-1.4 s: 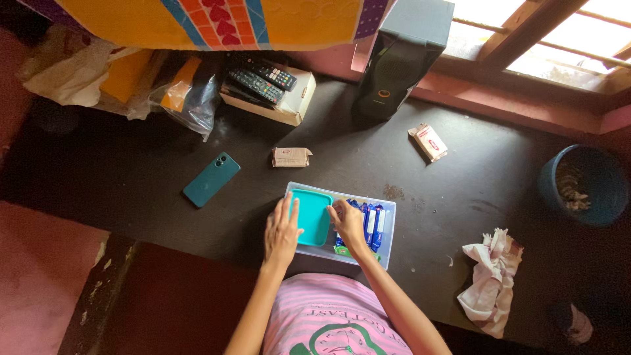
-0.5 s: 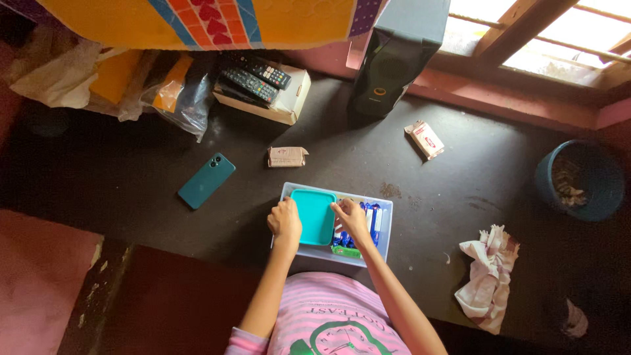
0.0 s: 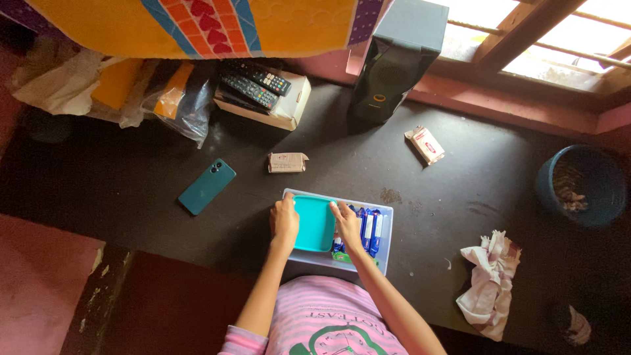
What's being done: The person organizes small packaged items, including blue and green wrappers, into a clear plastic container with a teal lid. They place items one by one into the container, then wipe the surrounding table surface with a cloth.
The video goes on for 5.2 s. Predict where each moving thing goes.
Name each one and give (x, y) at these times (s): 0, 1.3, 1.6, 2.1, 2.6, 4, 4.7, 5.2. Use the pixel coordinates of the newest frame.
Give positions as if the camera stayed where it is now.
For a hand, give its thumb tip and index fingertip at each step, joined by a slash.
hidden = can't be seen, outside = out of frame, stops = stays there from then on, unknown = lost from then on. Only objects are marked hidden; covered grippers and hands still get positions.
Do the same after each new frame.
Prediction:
white packet with red logo: (425, 146) (425, 146) (425, 146) (425, 146) (424, 139) (396, 187) (390, 211) (352, 222)
beige printed packet: (287, 163) (287, 163) (287, 163) (287, 163) (292, 163) (340, 165) stops
left hand: (289, 205)/(292, 197) (281, 223)/(279, 218) (287, 226)/(277, 215) (299, 212)/(309, 203) (292, 177)/(293, 151) (319, 234)/(320, 225) (350, 224)/(345, 195) (339, 237)/(336, 221)
right hand: (332, 204)/(331, 202) (320, 246)/(322, 232) (315, 242)/(319, 227) (376, 207)/(370, 200) (420, 156)/(440, 136) (396, 188)/(404, 178) (382, 230)/(380, 211) (354, 223)/(359, 201)

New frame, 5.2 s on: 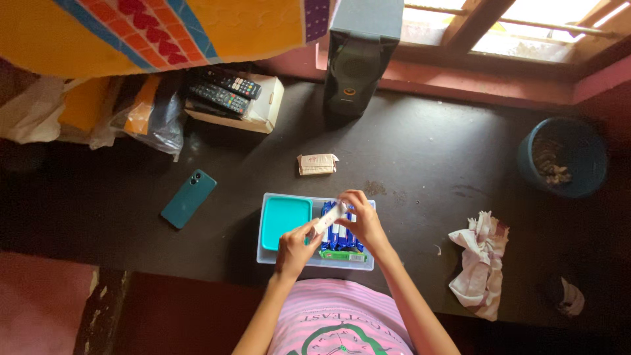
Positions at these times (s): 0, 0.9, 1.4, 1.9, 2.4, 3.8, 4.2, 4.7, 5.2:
white packet with red logo: (329, 218) (316, 219) stops
beige printed packet: (317, 165) (317, 165) (317, 165) (317, 165) (314, 161) (312, 250) (313, 246) (314, 247) (299, 253)
left hand: (321, 234)/(317, 218) (311, 250)/(308, 238) (304, 245)/(300, 234) (306, 246)/(301, 234) (299, 248)/(297, 238) (298, 259)/(295, 246) (301, 262)/(302, 248) (278, 253)/(277, 246) (268, 259)/(278, 241)
right hand: (335, 219)/(337, 196) (315, 218)/(324, 201) (310, 228)/(316, 214) (315, 226)/(321, 219) (326, 175)/(319, 146) (326, 258)/(322, 242) (325, 244)/(318, 237) (330, 250)/(329, 238) (314, 253)/(307, 245)

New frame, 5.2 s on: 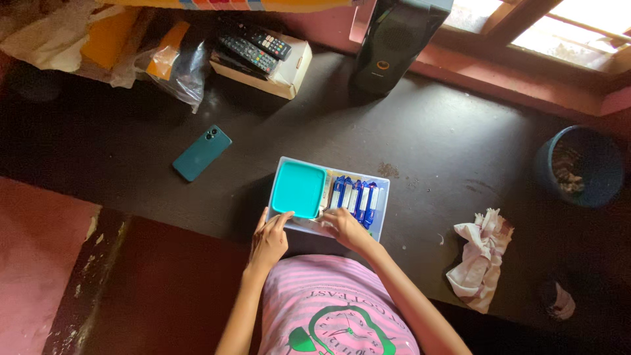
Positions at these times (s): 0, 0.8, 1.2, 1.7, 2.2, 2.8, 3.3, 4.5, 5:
clear plastic container: (328, 200) (328, 200) (328, 200) (327, 202) (324, 210) (302, 209) (297, 208) (290, 208) (295, 205)
white and pink cloth: (479, 259) (479, 259) (479, 259) (479, 259) (479, 259) (453, 212) (376, 156) (460, 152) (448, 239)
left hand: (278, 228)/(290, 212) (297, 226)/(285, 220) (294, 236)/(294, 236) (283, 195)/(273, 197) (269, 201)/(268, 203) (251, 195)/(249, 196) (249, 199)/(246, 199) (244, 200)/(240, 200) (249, 197)/(247, 200)
right hand: (324, 229)/(318, 220) (314, 224)/(321, 219) (324, 224)/(326, 218) (371, 213)/(383, 202) (372, 223)/(378, 206) (460, 223)/(461, 218) (379, 168)/(380, 150) (452, 147)/(462, 145) (440, 248)/(455, 239)

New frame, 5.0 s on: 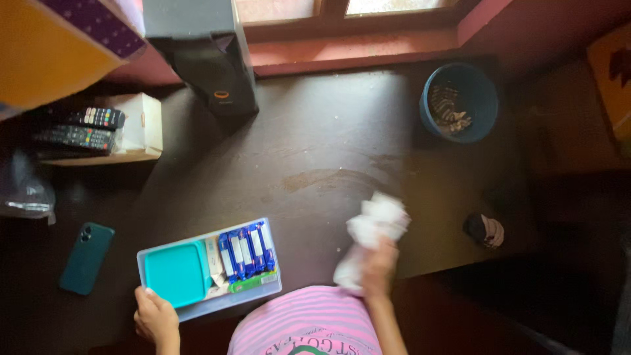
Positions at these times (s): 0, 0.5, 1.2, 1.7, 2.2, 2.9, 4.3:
clear plastic container: (210, 269) (211, 262) (213, 263) (209, 266) (210, 265) (217, 265) (312, 233)
white and pink cloth: (372, 237) (403, 259) (281, 186) (397, 173) (396, 193) (406, 254) (408, 261)
left hand: (150, 290)/(151, 292) (149, 285)/(150, 285) (150, 283)/(152, 284) (147, 286)/(148, 284) (146, 286)/(147, 284) (150, 288)/(150, 283) (253, 240)/(255, 237)
right hand: (368, 250)/(378, 234) (384, 256)/(395, 240) (285, 189)/(272, 174) (385, 169)/(395, 153) (385, 199)/(387, 188) (376, 236)/(389, 213) (364, 227)/(364, 215)

